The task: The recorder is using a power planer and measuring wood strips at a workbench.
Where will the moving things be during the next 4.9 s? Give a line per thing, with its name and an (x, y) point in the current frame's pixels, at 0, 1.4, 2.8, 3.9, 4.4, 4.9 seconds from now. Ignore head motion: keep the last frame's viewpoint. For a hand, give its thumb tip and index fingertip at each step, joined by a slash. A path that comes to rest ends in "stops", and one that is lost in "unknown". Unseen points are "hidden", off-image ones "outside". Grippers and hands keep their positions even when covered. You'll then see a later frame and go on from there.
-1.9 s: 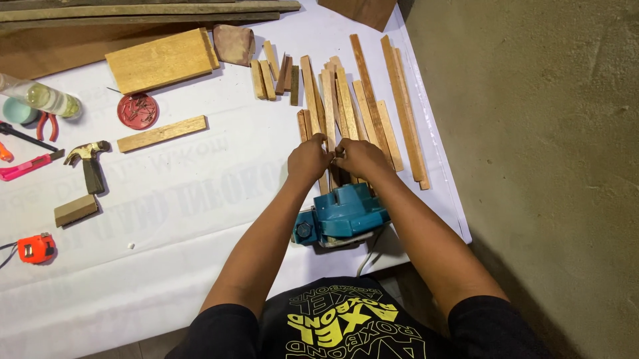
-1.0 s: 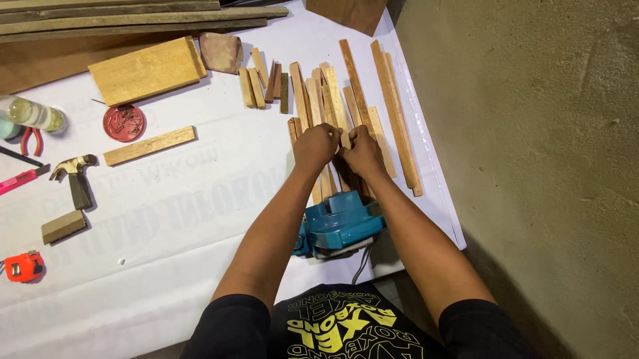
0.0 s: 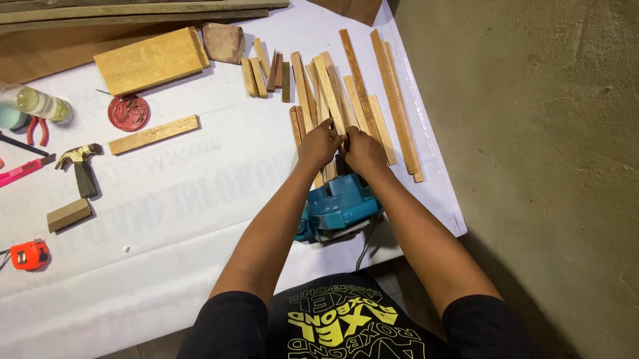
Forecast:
short thin light wood strip: (354, 102) (354, 102) (357, 70) (345, 87) (353, 119) (349, 99)
long pale wood stick: (330, 100) (327, 135) stops
left hand: (344, 138)/(331, 120) (357, 121)/(356, 100) (349, 68)/(331, 59) (346, 87)/(342, 77) (351, 113)/(342, 93) (328, 85)/(320, 74)
right hand: (342, 145)/(349, 136) (365, 123)/(373, 114) (378, 99)/(380, 86) (359, 123)/(365, 109) (357, 138)/(366, 125) (376, 116)/(379, 105)

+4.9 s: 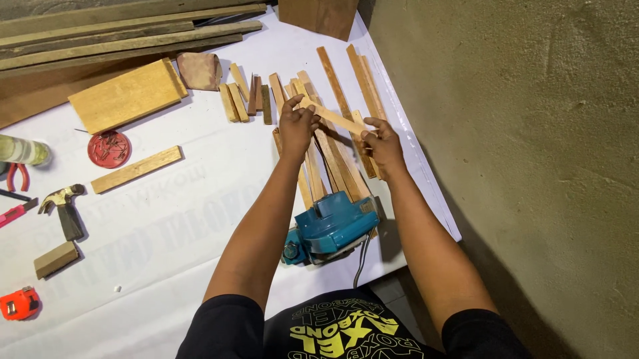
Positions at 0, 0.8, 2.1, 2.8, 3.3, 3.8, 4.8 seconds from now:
short thin light wood strip: (334, 118) (266, 150) (111, 275) (77, 262) (105, 226) (114, 220) (98, 226)
pair of dark wood blocks: (56, 259) (56, 259) (56, 259) (56, 259) (56, 259) (56, 259) (94, 263)
left hand: (312, 107)/(302, 96) (229, 161)/(217, 142) (86, 290)/(67, 278) (65, 271)/(50, 263) (92, 241)/(82, 235) (104, 236)/(97, 232) (72, 268)/(50, 253)
right hand: (363, 133)/(364, 121) (304, 152)/(303, 135) (164, 256)/(161, 242) (130, 244)/(128, 230) (154, 212)/(152, 200) (160, 209)/(159, 197) (78, 268)/(77, 254)

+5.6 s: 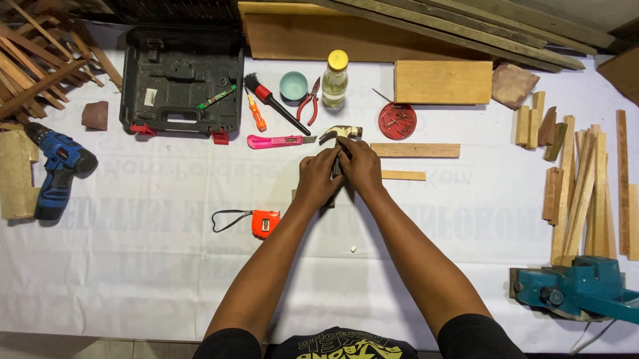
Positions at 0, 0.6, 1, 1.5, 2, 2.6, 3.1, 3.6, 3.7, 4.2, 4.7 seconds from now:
pair of dark wood blocks: (334, 175) (327, 156) (322, 192) (321, 209) (388, 196) (446, 141) (444, 130) (454, 136) (449, 131) stops
left hand: (343, 178)/(338, 146) (339, 164)/(336, 135) (324, 209)/(320, 178) (314, 224)/(316, 202) (391, 217)/(391, 191) (447, 150)/(449, 134) (448, 144)/(446, 133) (454, 156)/(457, 139) (461, 162)/(463, 148) (504, 231)/(508, 217) (606, 266)/(612, 256)
right hand: (341, 153)/(341, 136) (339, 142)/(339, 127) (332, 191)/(324, 172) (333, 225)/(324, 205) (406, 218)/(406, 200) (466, 153)/(466, 138) (460, 144)/(460, 133) (470, 158)/(476, 145) (476, 165)/(480, 153) (527, 230)/(536, 217) (630, 270)/outside

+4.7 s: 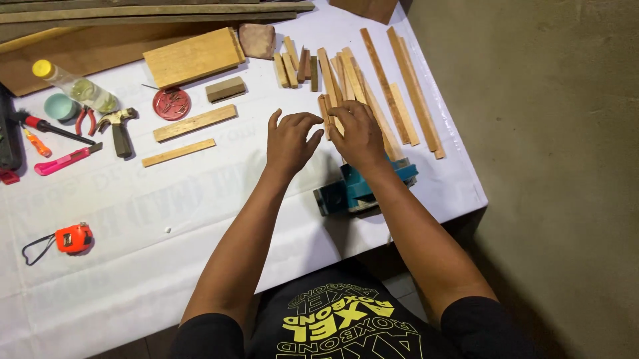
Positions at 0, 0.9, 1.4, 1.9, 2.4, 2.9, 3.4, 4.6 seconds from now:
short flat light wood strip: (403, 114) (403, 114) (403, 114) (403, 114) (399, 93) (386, 78) (378, 80) (374, 85)
left hand: (320, 132)/(320, 122) (394, 111)/(393, 100) (400, 88)/(402, 81) (398, 97)/(400, 75) (401, 88)/(403, 74) (363, 68)/(361, 62) (349, 87)/(346, 72) (339, 82)/(338, 89)
right hand: (331, 126)/(331, 112) (401, 111)/(404, 97) (412, 100)/(415, 88) (405, 104)/(407, 93) (407, 104)/(410, 88) (408, 95)/(413, 80) (405, 83)/(416, 65) (412, 71)/(403, 78)

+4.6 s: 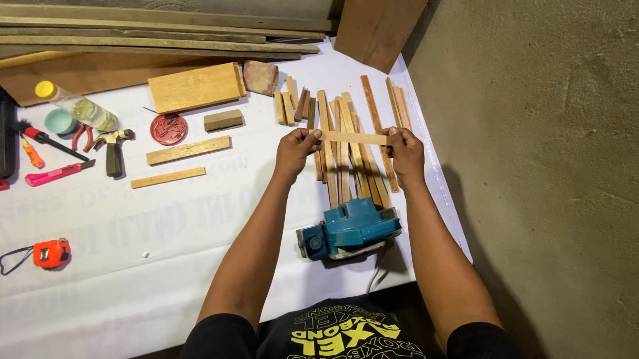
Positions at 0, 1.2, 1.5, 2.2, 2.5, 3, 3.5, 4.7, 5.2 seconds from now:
short flat light wood strip: (354, 138) (347, 144) (362, 151) hidden hidden hidden hidden hidden hidden
long flat wood strip: (378, 128) (378, 128) (378, 128) (378, 128) (378, 128) (363, 102) (368, 111) (373, 115) (375, 120)
left hand: (319, 132)/(318, 137) (320, 142)/(315, 126) (349, 140)/(341, 116) (368, 137)/(372, 122) (372, 140)/(373, 123) (369, 116)/(357, 108) (368, 116)/(362, 106) (382, 118)/(372, 104) (376, 131)/(369, 122)
right hand: (392, 129)/(383, 134) (374, 161)/(379, 148) (378, 178)/(385, 170) (379, 157)/(385, 153) (380, 157)/(384, 149) (387, 155)/(386, 138) (389, 150)/(379, 150) (385, 153)/(381, 150) (382, 157)/(388, 150)

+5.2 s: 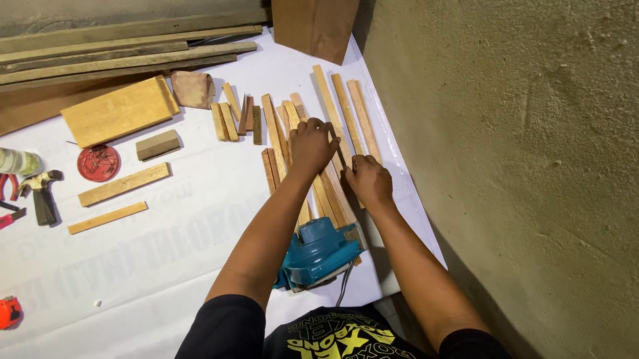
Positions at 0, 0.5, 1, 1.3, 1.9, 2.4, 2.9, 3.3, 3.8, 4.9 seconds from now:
short flat light wood strip: hidden hidden (340, 155) (331, 134) (320, 140) (263, 169) (169, 227) (123, 254) (74, 263) (98, 236)
long flat wood strip: (337, 125) (342, 140) stops
left hand: (337, 141)/(330, 130) (335, 146)/(319, 123) (336, 135)/(327, 125) (302, 120)/(293, 113) (274, 141)/(274, 127) (215, 178)/(211, 168) (114, 244)/(115, 231) (70, 276)/(69, 267) (22, 285)/(24, 277) (48, 253)/(52, 245)
right hand: (347, 169)/(354, 160) (341, 175)/(350, 165) (342, 174)/(350, 166) (355, 152)/(362, 143) (363, 145)/(363, 135) (310, 168)/(319, 159) (222, 218)/(226, 210) (174, 244)/(177, 232) (118, 255)/(123, 239) (138, 223)/(144, 212)

